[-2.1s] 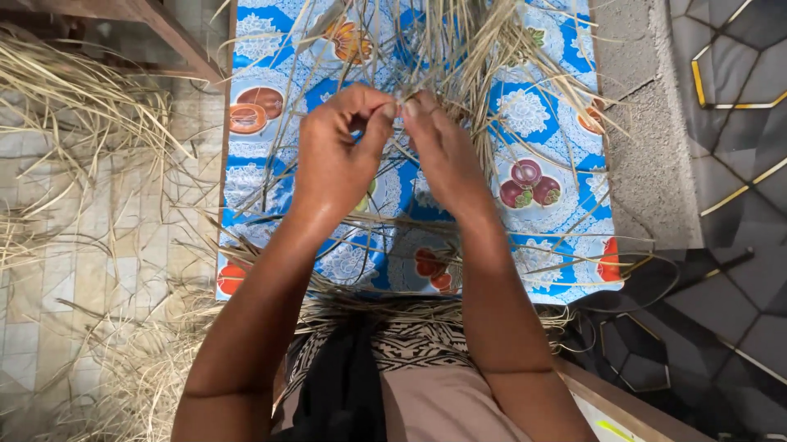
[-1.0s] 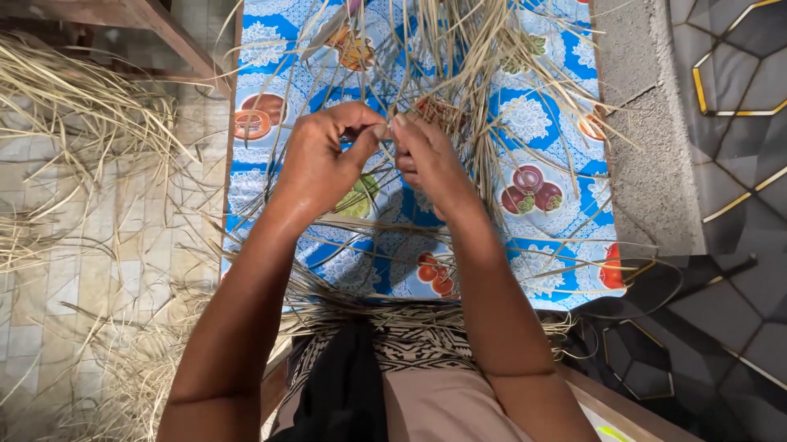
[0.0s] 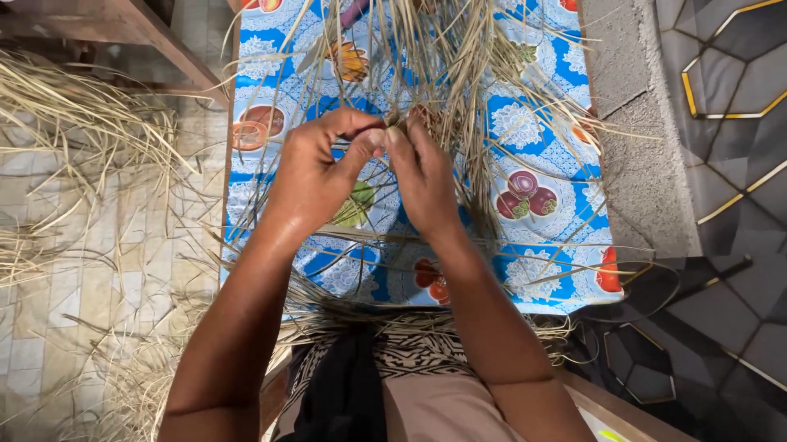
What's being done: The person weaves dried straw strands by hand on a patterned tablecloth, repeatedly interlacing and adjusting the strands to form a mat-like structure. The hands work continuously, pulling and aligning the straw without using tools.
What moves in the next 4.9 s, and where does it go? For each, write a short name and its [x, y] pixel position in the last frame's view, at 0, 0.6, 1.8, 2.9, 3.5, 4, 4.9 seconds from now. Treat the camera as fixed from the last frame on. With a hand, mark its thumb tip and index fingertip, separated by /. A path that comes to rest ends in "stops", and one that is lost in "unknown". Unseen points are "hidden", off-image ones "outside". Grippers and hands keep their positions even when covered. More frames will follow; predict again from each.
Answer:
flat wooden scraper stick: [414, 129] [435, 170] [580, 144] [543, 69] [412, 125] [390, 158] [432, 168]
thin dried straw strand: [387, 125] [367, 130] [418, 89] [370, 140] [362, 129] [353, 100] [409, 115]
left hand: [373, 135]/[388, 130] [323, 155]/[328, 128] [207, 123]/[232, 124] [311, 167]/[317, 175] [370, 93]/[365, 77] [352, 67]/[355, 54] [394, 121]/[409, 121]
right hand: [395, 128]/[383, 150] [427, 104]/[415, 139] [644, 66]/[607, 97] [535, 69]/[533, 25] [377, 122]/[372, 107] [359, 160]/[356, 166] [414, 118]/[414, 114]

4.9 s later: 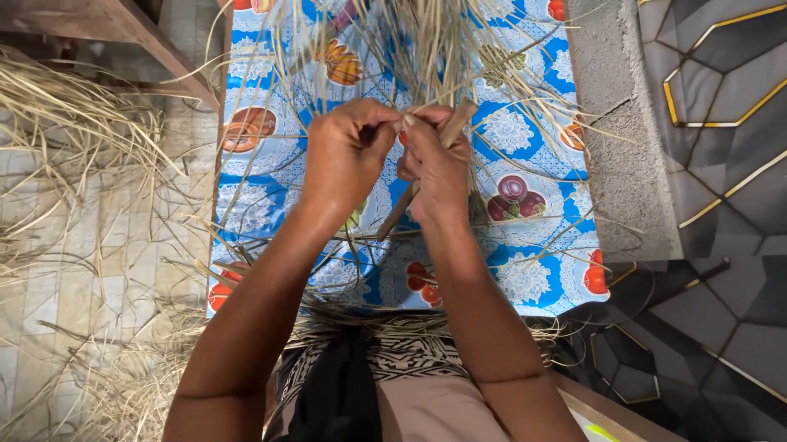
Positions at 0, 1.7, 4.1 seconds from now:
flat wooden scraper stick: [425, 169] [380, 149] hidden
right hand: [409, 120]/[408, 116] [367, 88]/[360, 74] unknown

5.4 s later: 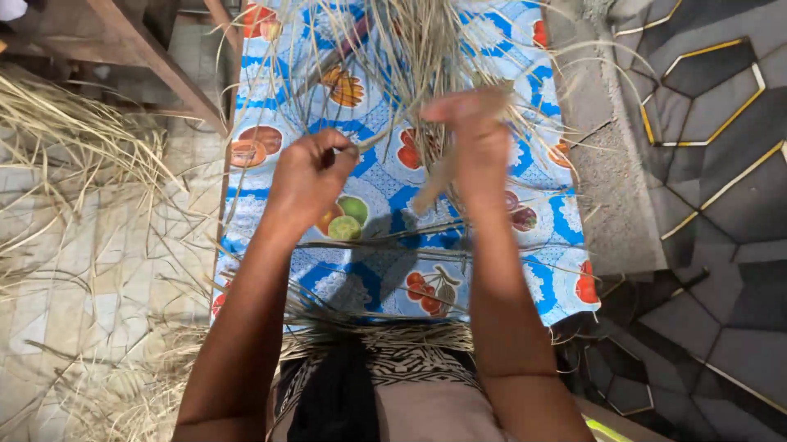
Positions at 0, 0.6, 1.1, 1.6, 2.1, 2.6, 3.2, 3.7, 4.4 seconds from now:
flat wooden scraper stick: [457, 150] [372, 139] [392, 128] [471, 98] [673, 76] [469, 115] [337, 121] [399, 88] [414, 97]
long flat dried straw strip: [384, 131] [332, 168] [366, 155] [327, 173] [155, 89] [332, 120] [302, 139] [340, 129] [268, 105]
left hand: [350, 153]/[353, 162] [339, 164]/[346, 180] [348, 179]/[355, 198] [170, 285]/[169, 298] [94, 223]/[125, 197] [295, 125]/[309, 105] [316, 143]/[318, 144] [300, 166]/[303, 184] [106, 101]/[87, 58]
right hand: [473, 100]/[439, 114] [342, 141]/[347, 147] [382, 89]/[382, 118] [482, 42]/[469, 86] [731, 37]/[712, 43] [520, 48]/[524, 49] [302, 110]/[330, 136] [388, 45]/[386, 90] [406, 58]/[409, 103]

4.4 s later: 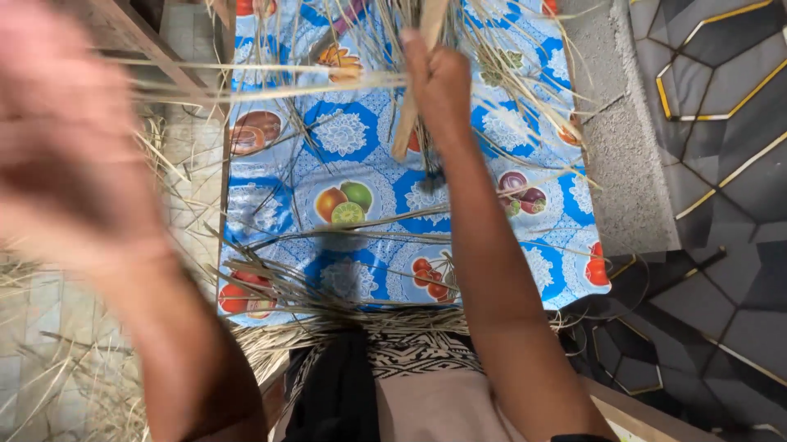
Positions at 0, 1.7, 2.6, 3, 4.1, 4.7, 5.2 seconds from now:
flat wooden scraper stick: [418, 76] [553, 93] [387, 134] [377, 143] [436, 82] [435, 70] [563, 59]
long flat dried straw strip: [264, 88] [254, 93] [223, 126] [201, 152] [274, 104] [383, 120] [326, 88]
left hand: [93, 89]/[70, 42] [146, 37]/[147, 34] [368, 147]/[361, 160] [350, 155]/[349, 155] [153, 113]/[143, 94] [343, 146]/[359, 174] [103, 126]/[125, 146]
right hand: [409, 35]/[413, 83] [563, 63]/[552, 91] [353, 98]/[364, 144] [349, 104]/[353, 157] [426, 41]/[425, 90] [419, 31]/[419, 85] [579, 1]/[565, 45]

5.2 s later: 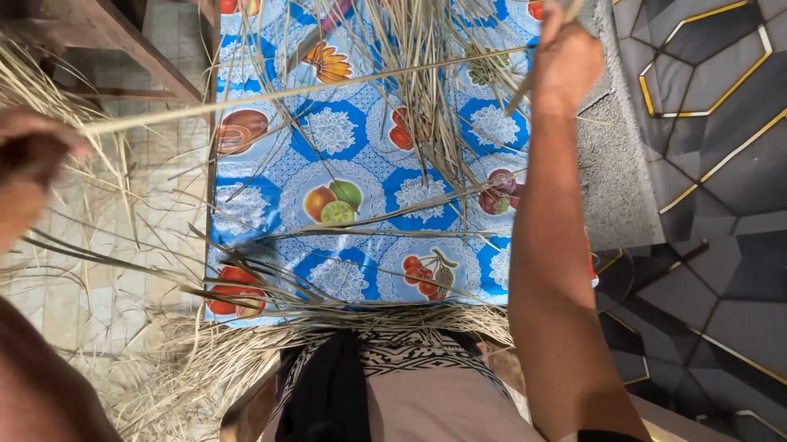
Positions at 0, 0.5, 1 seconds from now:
flat wooden scraper stick: [541, 59] [427, 79] hidden
long flat dried straw strip: [307, 90] [331, 20] [288, 26]
left hand: [80, 130]/[103, 151] [290, 41]/[321, 56] [110, 89]/[126, 101]
right hand: [554, 2]/[543, 45] [419, 47]/[382, 58] unknown

